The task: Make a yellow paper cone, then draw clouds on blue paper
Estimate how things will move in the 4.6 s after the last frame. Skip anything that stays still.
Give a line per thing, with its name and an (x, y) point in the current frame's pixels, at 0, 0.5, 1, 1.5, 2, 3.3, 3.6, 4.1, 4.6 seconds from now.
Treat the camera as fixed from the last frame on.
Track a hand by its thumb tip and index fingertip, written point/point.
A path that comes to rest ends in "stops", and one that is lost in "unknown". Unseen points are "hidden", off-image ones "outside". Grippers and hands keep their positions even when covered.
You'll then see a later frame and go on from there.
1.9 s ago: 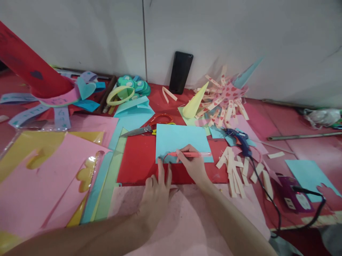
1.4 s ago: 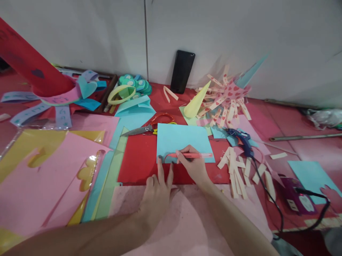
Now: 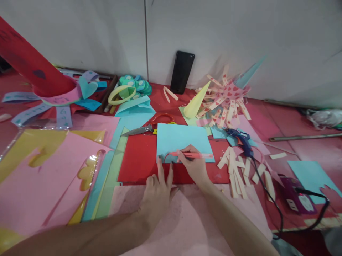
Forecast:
red marker pen: (192, 155) (192, 156) (190, 157) (194, 157) (195, 156) (194, 151) (197, 151) (195, 151) (198, 153)
right hand: (178, 151)/(181, 157) (179, 150)/(182, 157) (177, 152)/(179, 158) (180, 151)/(183, 158) (182, 149)/(185, 158) (182, 146)/(186, 154) (186, 145)/(189, 154) (184, 146)/(187, 154) (188, 145)/(191, 156)

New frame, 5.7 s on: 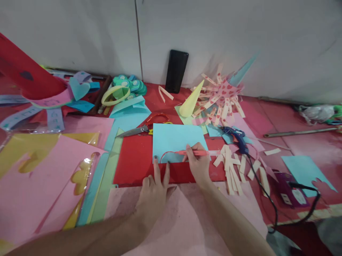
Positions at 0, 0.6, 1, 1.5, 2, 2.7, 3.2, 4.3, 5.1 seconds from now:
red marker pen: (197, 153) (194, 154) (198, 153) (201, 151) (196, 155) (199, 155) (198, 156) (199, 159) (200, 159)

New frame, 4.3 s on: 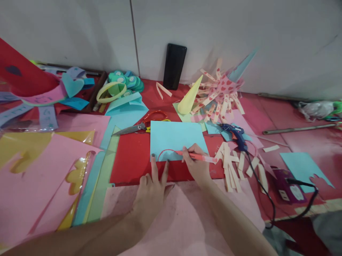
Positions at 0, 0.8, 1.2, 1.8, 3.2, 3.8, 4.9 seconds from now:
red marker pen: (197, 156) (198, 157) (199, 158) (200, 157) (200, 158) (203, 150) (199, 161)
right hand: (183, 148)/(187, 158) (186, 148)/(190, 159) (187, 149)/(191, 160) (188, 151)/(195, 161) (188, 151)/(196, 161) (196, 142)/(201, 153) (188, 148)/(186, 155)

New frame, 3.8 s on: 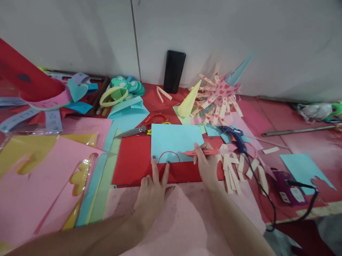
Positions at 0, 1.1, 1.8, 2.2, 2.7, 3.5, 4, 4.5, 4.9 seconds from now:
red marker pen: (203, 152) (198, 162) (177, 169) (179, 168) (173, 171) stops
left hand: (169, 183)/(168, 164) (165, 184)/(165, 165) (150, 191)/(157, 175) (147, 158)/(150, 160) (152, 155)/(152, 155) stops
right hand: (195, 144)/(200, 155) (188, 150)/(186, 157) (165, 156)/(167, 168) (169, 155)/(171, 167) (160, 159)/(165, 171) stops

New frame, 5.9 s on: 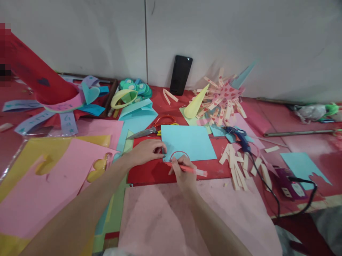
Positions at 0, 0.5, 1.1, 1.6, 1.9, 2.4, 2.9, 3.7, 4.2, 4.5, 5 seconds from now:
right hand: (173, 159)/(176, 169) (174, 157)/(176, 168) (173, 157)/(175, 168) (181, 156)/(182, 169) stops

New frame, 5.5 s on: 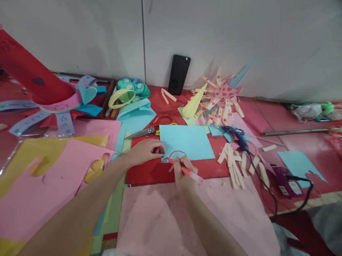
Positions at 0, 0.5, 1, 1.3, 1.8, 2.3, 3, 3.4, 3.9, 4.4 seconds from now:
red marker pen: (185, 171) (183, 171) (202, 164) (205, 144) (189, 144) (184, 144) stops
right hand: (177, 157)/(177, 169) (173, 158)/(175, 170) (192, 150)/(192, 162) (193, 136)/(194, 147) (177, 139)/(183, 148) (172, 141)/(177, 149) stops

